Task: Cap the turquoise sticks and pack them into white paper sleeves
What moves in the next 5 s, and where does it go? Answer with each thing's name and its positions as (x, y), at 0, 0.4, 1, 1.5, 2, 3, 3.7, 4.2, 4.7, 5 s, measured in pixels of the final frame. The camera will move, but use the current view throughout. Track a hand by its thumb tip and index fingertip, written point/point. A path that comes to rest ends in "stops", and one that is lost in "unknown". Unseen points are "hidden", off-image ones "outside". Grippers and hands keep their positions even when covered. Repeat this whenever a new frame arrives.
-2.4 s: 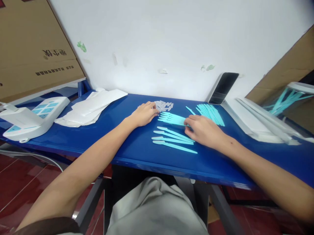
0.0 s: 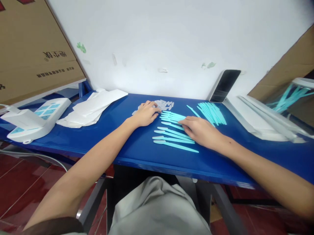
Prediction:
turquoise stick: (177, 126) (176, 125) (176, 129) (175, 129) (175, 132) (175, 132) (175, 132) hidden hidden hidden
turquoise stick: hidden hidden hidden (175, 121) (177, 120) (180, 113) (180, 115) (175, 130) stops
left hand: (158, 114)/(161, 113) (158, 113)/(160, 114) (157, 114)/(157, 114) (158, 113)/(156, 114) (160, 108)/(163, 106) (167, 111)/(169, 114) (173, 112)/(174, 117) (154, 109)/(157, 106) (159, 112)/(157, 113) (158, 113)/(160, 112)
right hand: (184, 126)/(177, 124) (185, 126)/(181, 128) (183, 128)/(180, 129) (180, 128)/(177, 129) (183, 123)/(180, 124) (188, 117)/(184, 115) (186, 118)/(181, 116) (180, 125)/(174, 124) (181, 124)/(173, 121) (184, 124)/(179, 123)

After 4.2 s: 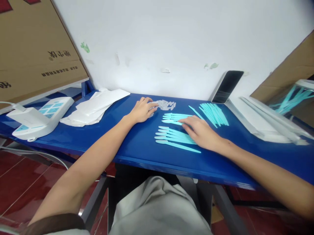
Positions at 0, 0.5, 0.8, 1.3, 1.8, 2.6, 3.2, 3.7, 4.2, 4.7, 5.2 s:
turquoise stick: hidden (177, 120) (178, 120) (179, 124) (181, 111) (180, 113) (178, 129) (178, 129) hidden hidden hidden
left hand: (156, 108)/(158, 106) (160, 112)/(159, 113) (160, 113)/(162, 112) (164, 106)/(166, 105) (166, 109)/(167, 107) (172, 111)/(172, 114) (153, 109)/(151, 111) (156, 116)/(153, 117) (158, 114)/(157, 115) (166, 111)/(166, 113) (170, 112)/(168, 115)
right hand: (182, 125)/(176, 124) (183, 124)/(175, 121) (186, 124)/(181, 123) (186, 124)/(183, 125) (192, 115)/(188, 115) (190, 116)/(185, 117) (183, 124)/(177, 124) (188, 122)/(181, 121) (192, 123)/(189, 125) (193, 117)/(189, 117) (193, 115)/(191, 118)

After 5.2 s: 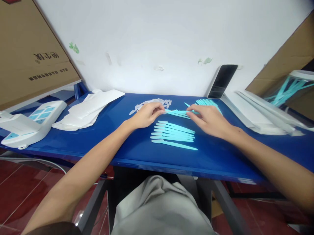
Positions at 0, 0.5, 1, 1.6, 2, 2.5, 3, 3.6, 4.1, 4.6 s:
turquoise stick: (177, 112) (176, 126) (176, 126) hidden hidden hidden hidden hidden hidden hidden
turquoise stick: hidden (175, 114) (177, 122) (177, 122) (177, 117) (181, 104) (179, 105) (180, 106) (179, 106) (179, 110)
left hand: (165, 111)/(163, 114) (156, 105)/(156, 105) (152, 109)/(153, 109) (155, 112)/(155, 112) (154, 112)/(158, 113) (153, 103)/(154, 100) (163, 105)/(160, 109) (162, 105)/(158, 109) (162, 106)/(158, 112) (168, 112)/(163, 118)
right hand: (188, 113)/(187, 116) (183, 116)/(178, 115) (184, 116)/(181, 116) (187, 118)/(186, 120) (191, 117)/(192, 119) (194, 110)/(187, 107) (195, 105)/(191, 108) (197, 104)/(194, 109) (194, 105)/(194, 111) (190, 109)/(188, 113)

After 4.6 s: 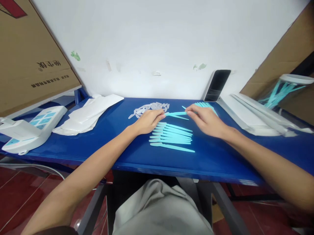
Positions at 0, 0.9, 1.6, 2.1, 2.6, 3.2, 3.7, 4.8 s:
bundle of capped turquoise sticks: hidden hidden hidden hidden (172, 134) (171, 134) (169, 130) (174, 126)
turquoise stick: (177, 114) (173, 123) (173, 123) (173, 123) (173, 123) hidden hidden hidden
turquoise stick: (176, 117) (174, 116) (177, 110) (175, 112) (172, 119) hidden hidden hidden
left hand: (166, 115)/(161, 121) (151, 115)/(151, 117) (156, 105)/(153, 106) (164, 113)/(162, 112) (164, 115)/(164, 118) (169, 129)/(171, 114) (166, 142)/(171, 120) (170, 122)/(174, 113)
right hand: (187, 112)/(185, 116) (184, 120)/(178, 120) (185, 113)/(182, 113) (184, 114)/(182, 116) (180, 117)/(177, 118) (173, 131)/(168, 119) (172, 136)/(167, 123) (178, 131)/(178, 132)

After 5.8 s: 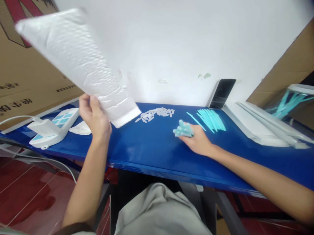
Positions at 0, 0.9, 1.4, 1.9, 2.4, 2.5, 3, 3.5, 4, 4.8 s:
white paper sleeve: (81, 64) (128, 123) (132, 130) (132, 133) (146, 132) (148, 130) (182, 119) (242, 119) (267, 119) (264, 120)
bundle of capped turquoise sticks: (184, 131) (169, 141) (176, 136) (172, 127) (167, 114) (169, 119) hidden hidden hidden hidden
left hand: (93, 93)/(94, 97) (136, 116)/(134, 115) (138, 129)/(142, 119) (154, 128)/(156, 123) (148, 121)/(155, 115) (148, 120)/(155, 113) (175, 107)/(191, 102) outside (139, 119)/(137, 114) (148, 101)/(146, 108)
right hand: (174, 134)/(181, 136) (180, 137)/(177, 139) (185, 132)/(181, 131) (184, 132)/(176, 130) (169, 118)/(157, 106) (171, 118)/(154, 99) (187, 92)/(194, 98) unknown

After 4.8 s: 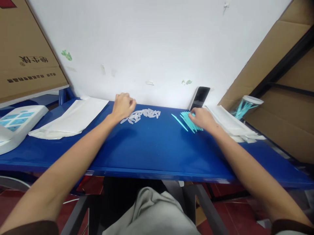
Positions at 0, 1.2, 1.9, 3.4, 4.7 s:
bunch of uncapped turquoise sticks: (188, 121) (158, 132) stops
turquoise stick: hidden hidden (161, 138) (162, 144) (160, 143)
left hand: (135, 102)/(132, 109) (152, 122)/(153, 119) (156, 135)/(159, 122) (151, 123)/(149, 127) (153, 131)/(141, 132)
right hand: (190, 113)/(192, 115) (166, 138)/(159, 131) (166, 138)/(161, 137) (166, 146)/(160, 147) (165, 143)/(161, 143)

